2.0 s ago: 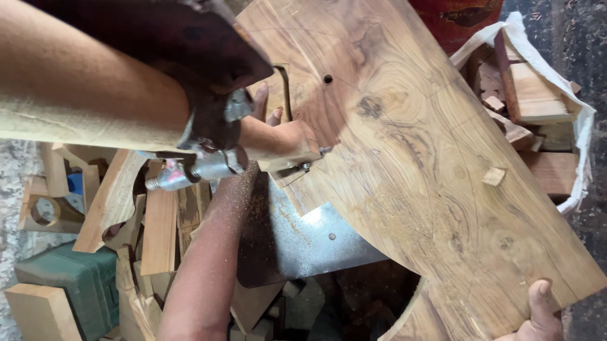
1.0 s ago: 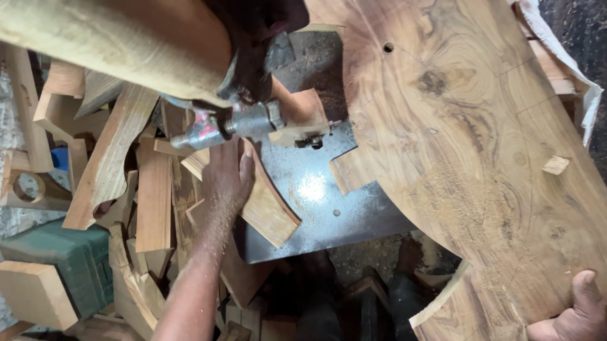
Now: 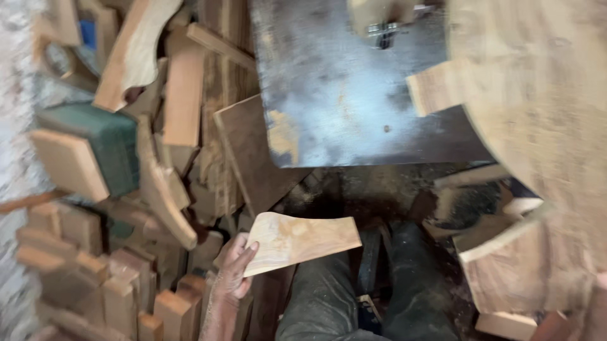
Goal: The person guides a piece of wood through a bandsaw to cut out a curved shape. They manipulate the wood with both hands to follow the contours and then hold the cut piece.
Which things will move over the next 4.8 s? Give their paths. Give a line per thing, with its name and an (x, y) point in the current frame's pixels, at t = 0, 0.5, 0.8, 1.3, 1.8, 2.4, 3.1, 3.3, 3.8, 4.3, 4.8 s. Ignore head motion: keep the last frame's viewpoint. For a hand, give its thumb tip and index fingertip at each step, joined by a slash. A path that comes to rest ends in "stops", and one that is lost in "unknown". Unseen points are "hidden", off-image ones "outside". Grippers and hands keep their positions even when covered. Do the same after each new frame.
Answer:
large shaped wooden board: (550, 59) (525, 61) (557, 53) (573, 76) (566, 80) (489, 150) (422, 171) (405, 176) (318, 142) (283, 109) (275, 29)
curved wooden offcut: (299, 241) (152, 146) (159, 145) stops
left hand: (254, 244)/(256, 239) (183, 195)/(187, 194) (332, 215)/(332, 200) (473, 245)/(464, 239) (450, 236)/(445, 233) (326, 229)/(331, 225) (315, 250)/(315, 242) (290, 251)/(289, 240) (278, 196)/(277, 188) (257, 158)/(248, 146) (248, 87)/(232, 78)

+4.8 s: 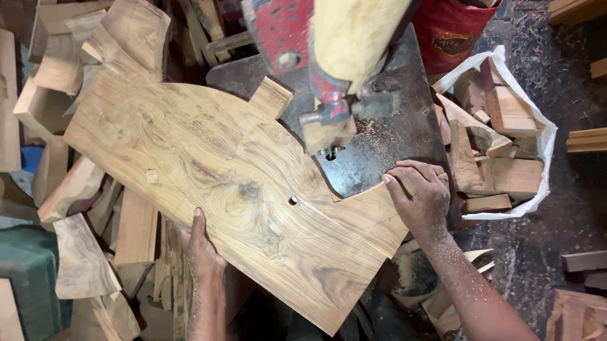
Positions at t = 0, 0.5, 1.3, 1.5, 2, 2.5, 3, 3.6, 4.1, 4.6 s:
large shaped wooden board: (228, 169) (236, 131) (246, 145) (240, 150) (267, 208) (238, 131) (237, 122) (234, 122) (234, 122) (229, 123)
left hand: (199, 210)/(184, 199) (201, 168)/(189, 155) (202, 148)/(197, 138) (202, 149)/(194, 140) (202, 164)/(196, 156) (202, 157)/(193, 146) (200, 157)/(194, 148) (201, 158)/(190, 147) (200, 159)/(190, 151) (197, 160)/(191, 156)
right hand: (387, 177)/(391, 173) (388, 161)/(392, 157) (389, 153)/(394, 149) (390, 153)/(395, 149) (392, 153)/(397, 149) (391, 150)/(396, 147) (391, 148)/(395, 145) (391, 147)/(395, 144) (389, 145)/(393, 143) (388, 143)/(394, 142)

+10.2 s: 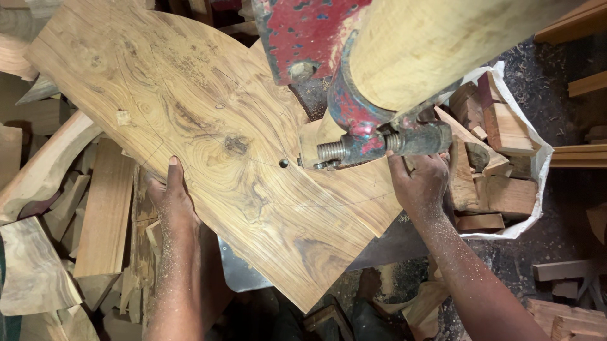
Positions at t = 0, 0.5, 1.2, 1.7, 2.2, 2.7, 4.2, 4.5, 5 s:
large shaped wooden board: (214, 121) (216, 122) (220, 126) (219, 125) (220, 140) (218, 192) (220, 198) (223, 194) (230, 202)
left hand: (175, 160)/(161, 150) (175, 160)/(159, 147) (178, 169)/(164, 159) (177, 170)/(163, 160) (180, 186)/(169, 182) (190, 245)/(169, 238) (200, 247)/(181, 238) (205, 242)/(188, 238) (214, 255)/(203, 248)
right hand: (391, 155)/(404, 170) (393, 154)/(401, 166) (396, 157)/(402, 152) (395, 156)/(403, 145) (400, 155)/(404, 153) (390, 189)/(393, 173) (431, 183)/(434, 173) (420, 178)/(421, 175) (414, 168)/(415, 164)

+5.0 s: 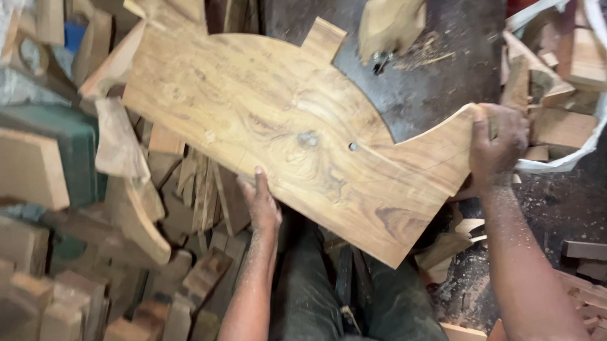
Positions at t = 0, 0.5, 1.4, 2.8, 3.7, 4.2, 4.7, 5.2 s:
large shaped wooden board: (280, 121) (283, 133) (283, 133) (322, 175) (316, 212) (317, 200) (322, 180) (317, 166)
left hand: (257, 169)/(247, 164) (217, 146)/(198, 153) (192, 141)/(193, 150) (230, 208)/(237, 200) (239, 262)/(243, 251) (240, 247)/(247, 241) (249, 227)/(255, 219) (263, 214)/(268, 210)
right hand: (481, 116)/(483, 111) (479, 121)/(479, 116) (482, 122)/(479, 117) (528, 134)/(557, 110) (496, 184)/(499, 170) (506, 182)/(511, 169) (519, 166)/(519, 155) (508, 148)/(500, 139)

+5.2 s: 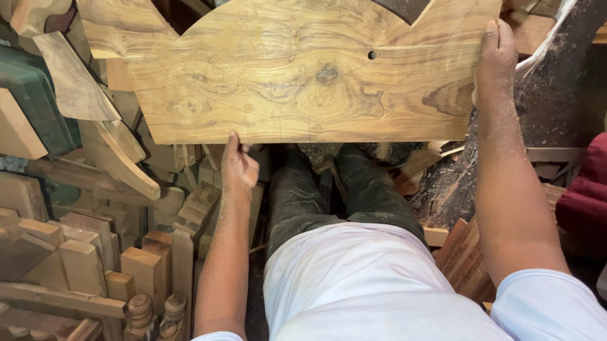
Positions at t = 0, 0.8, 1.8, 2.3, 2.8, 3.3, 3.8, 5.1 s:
large shaped wooden board: (289, 71) (275, 104) (272, 148) (291, 155) (525, 116) (483, 108) (470, 119) (353, 87)
left hand: (237, 133)/(243, 131) (238, 156)/(246, 143) (226, 176)/(242, 161) (244, 180)/(257, 157) (412, 149)/(397, 108) (582, 8)/outside (474, 67)/(476, 26) (176, 136)/(185, 138)
right hand: (493, 26)/(486, 19) (458, 72)/(456, 60) (280, 45)/(294, 49) (356, 107)/(354, 92) outside (497, 187)/(491, 161) (466, 196)/(459, 166) (514, 99)/(541, 90)

